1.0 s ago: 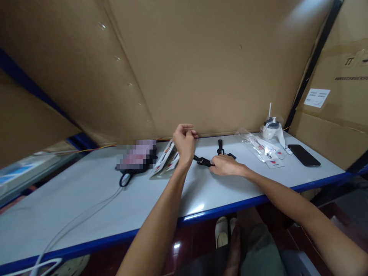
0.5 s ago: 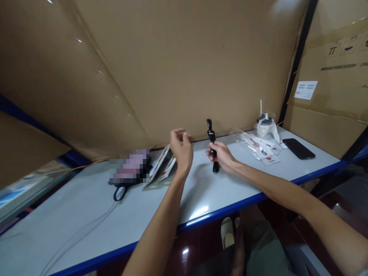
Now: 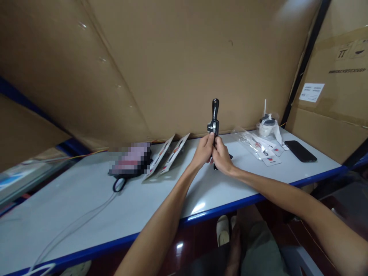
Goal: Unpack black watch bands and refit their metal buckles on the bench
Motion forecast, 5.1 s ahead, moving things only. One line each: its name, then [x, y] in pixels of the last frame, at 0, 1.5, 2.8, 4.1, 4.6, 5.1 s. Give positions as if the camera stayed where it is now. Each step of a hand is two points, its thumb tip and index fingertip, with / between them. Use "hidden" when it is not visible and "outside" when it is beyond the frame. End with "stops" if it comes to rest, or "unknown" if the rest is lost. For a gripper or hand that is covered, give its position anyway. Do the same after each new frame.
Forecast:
black watch band with metal buckle: [214, 127] [220, 134] [220, 136] [216, 136] stops
left hand: [218, 131]/[216, 144] [222, 137]/[219, 147] [223, 139]/[216, 149] [213, 142]/[215, 148] [214, 139]/[213, 148] unknown
right hand: [207, 142]/[211, 145] [217, 127]/[222, 139] [218, 129]/[223, 141] [216, 140]/[212, 140] [220, 139]/[210, 139] [219, 140]/[209, 140]

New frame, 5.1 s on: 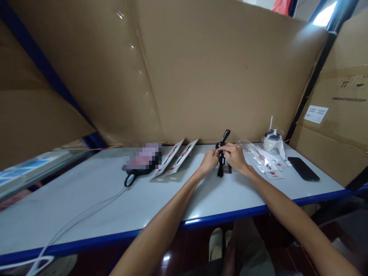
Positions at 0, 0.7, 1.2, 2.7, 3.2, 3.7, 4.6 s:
black watch band with metal buckle: [221, 146] [221, 146] [222, 146] hidden [221, 146] [212, 143] [222, 148]
right hand: [225, 149]/[216, 148] [225, 150]/[216, 149] [221, 150]/[219, 149] [234, 155]/[230, 155] [226, 148]/[223, 150] [229, 151]/[228, 154] [222, 146]/[223, 152]

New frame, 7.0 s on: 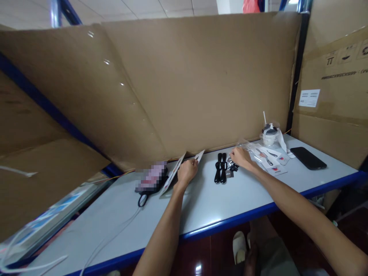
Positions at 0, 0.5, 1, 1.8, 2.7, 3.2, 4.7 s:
white printed packaging card: [195, 163] [199, 170] [195, 158] [189, 157] [189, 158] [195, 161] [214, 199]
left hand: [197, 162]/[197, 164] [200, 167]/[196, 165] [193, 153]/[193, 152] [182, 151]/[195, 142] [179, 152]/[190, 144] [190, 154]/[197, 147] [188, 152]/[199, 148]
right hand: [231, 154]/[232, 158] [231, 155]/[233, 159] [209, 159]/[214, 167] [199, 169]/[206, 170] [207, 165]/[206, 160] [207, 168]/[203, 172] [232, 218]/[233, 230]

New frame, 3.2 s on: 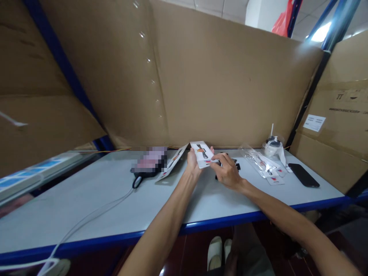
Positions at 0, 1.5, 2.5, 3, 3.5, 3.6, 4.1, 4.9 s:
white printed packaging card: [203, 154] [224, 194] [274, 172] stops
clear plastic blister shell: hidden [201, 147] [201, 151] [205, 153] [206, 150] [208, 147] [251, 152] [253, 157]
black watch band with metal buckle: hidden [202, 150] [202, 151] [207, 153] [206, 157] [207, 160] [206, 159] [206, 157]
left hand: [195, 147]/[203, 142] [194, 144]/[207, 144] [190, 144]/[200, 138] [204, 144]/[213, 144] [202, 148]/[211, 147] [201, 148]/[209, 146] [202, 153]/[204, 147] [200, 150]/[204, 144]
right hand: [214, 164]/[208, 168] [240, 215]/[235, 228] [287, 170]/[290, 179] [211, 157]/[217, 163] [213, 165]/[212, 163] [213, 161]/[213, 160] [257, 155]/[257, 149] [232, 154]/[230, 155]

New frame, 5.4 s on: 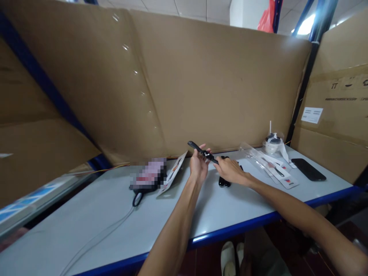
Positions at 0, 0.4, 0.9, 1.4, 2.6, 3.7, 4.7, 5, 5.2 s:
black watch band with metal buckle: [206, 155] [220, 146] [216, 147] [222, 150] [228, 154] [221, 151] [223, 153] stops
left hand: [196, 149]/[204, 146] [222, 149]/[225, 155] [220, 149]/[221, 159] [223, 150]/[221, 161] [231, 156]/[225, 166] [215, 161]/[216, 159] [222, 156]/[224, 165] stops
right hand: [215, 165]/[216, 164] [221, 157]/[220, 158] [216, 165]/[216, 164] [229, 144]/[228, 154] [228, 148]/[234, 158] [223, 151]/[224, 156] [225, 155]/[221, 153] stops

